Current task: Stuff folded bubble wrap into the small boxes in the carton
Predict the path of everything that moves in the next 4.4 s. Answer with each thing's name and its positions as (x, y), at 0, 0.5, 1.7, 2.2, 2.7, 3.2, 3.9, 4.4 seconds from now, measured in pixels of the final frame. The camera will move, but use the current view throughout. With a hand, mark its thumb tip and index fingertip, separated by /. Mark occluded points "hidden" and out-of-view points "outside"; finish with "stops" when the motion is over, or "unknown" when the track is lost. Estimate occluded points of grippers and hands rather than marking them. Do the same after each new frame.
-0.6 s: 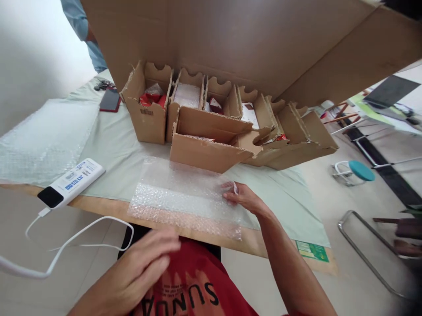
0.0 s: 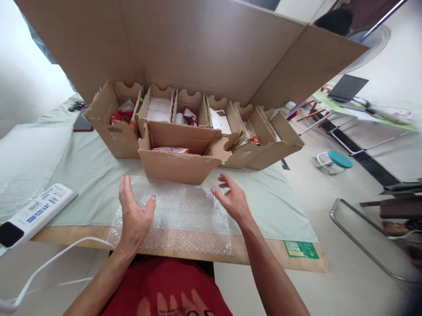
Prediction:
clear bubble wrap sheet: (173, 216) (173, 216) (169, 218) (168, 219) (168, 219) (177, 212) (186, 208) (183, 207)
left hand: (153, 199)/(132, 177) (160, 177)/(139, 155) (154, 219)/(153, 200) (152, 247)/(163, 222) (145, 244)/(159, 228) (129, 222)/(130, 220) (143, 197)/(139, 202) (141, 197)/(132, 194)
right hand: (218, 189)/(222, 178) (195, 177)/(199, 167) (205, 232)/(208, 209) (216, 248)/(209, 245) (216, 258)/(209, 245) (228, 229)/(227, 234) (226, 217)/(234, 208) (224, 212)/(226, 206)

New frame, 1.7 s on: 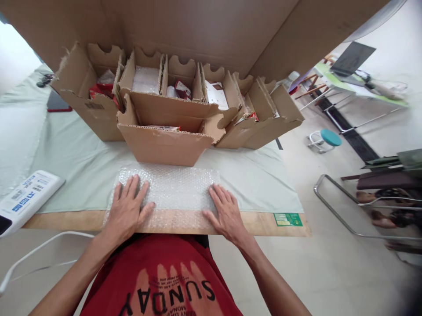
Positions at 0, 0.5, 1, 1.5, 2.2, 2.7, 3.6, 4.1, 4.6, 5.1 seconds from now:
clear bubble wrap sheet: (165, 200) (164, 200) (165, 201) (173, 193) (182, 189) (179, 189) (141, 191) (122, 174) stops
left hand: (151, 202)/(147, 183) (151, 227)/(160, 204) (143, 225)/(157, 209) (124, 206)/(126, 204) (137, 181)/(133, 186) (135, 181)/(126, 179) (138, 196)/(145, 193) (137, 209)/(134, 194) (130, 203)/(118, 186) (131, 201)/(122, 187)
right hand: (202, 210)/(204, 189) (212, 224)/(205, 221) (212, 232)/(205, 221) (223, 206)/(222, 211) (221, 196)/(229, 187) (220, 191)/(221, 185) (173, 219)/(177, 225) (149, 182)/(143, 194) (147, 195)/(144, 192) (157, 200)/(147, 198)

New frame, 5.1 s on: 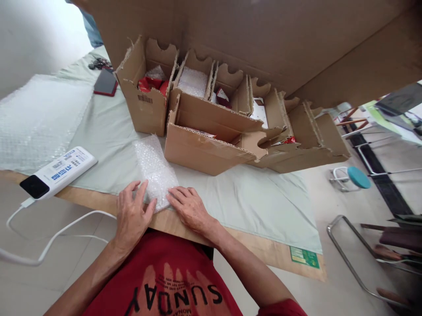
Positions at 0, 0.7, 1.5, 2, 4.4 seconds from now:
clear bubble wrap sheet: (154, 172) (157, 174) (161, 175) (175, 198) (230, 139)
left hand: (154, 198)/(148, 182) (149, 186)/(149, 182) (147, 192)/(137, 179) (171, 204)/(170, 185) (178, 134)/(177, 122)
right hand: (176, 203)/(167, 198) (167, 202)/(160, 196) (165, 187)/(162, 178) (173, 222)/(181, 177) (233, 161)/(236, 146)

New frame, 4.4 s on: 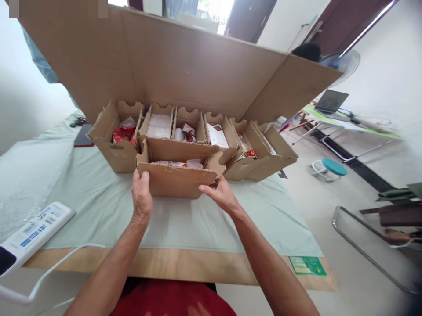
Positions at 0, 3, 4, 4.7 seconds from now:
small cardboard box with red snack packets: (178, 171) (73, 147) (79, 139) (79, 139)
left hand: (145, 170)/(145, 160) (22, 140)/(42, 142) (33, 155)/(48, 149) (107, 178)/(109, 174)
right hand: (198, 183)/(202, 168) (83, 195)/(101, 167) (93, 197)/(97, 173) (80, 123)/(79, 128)

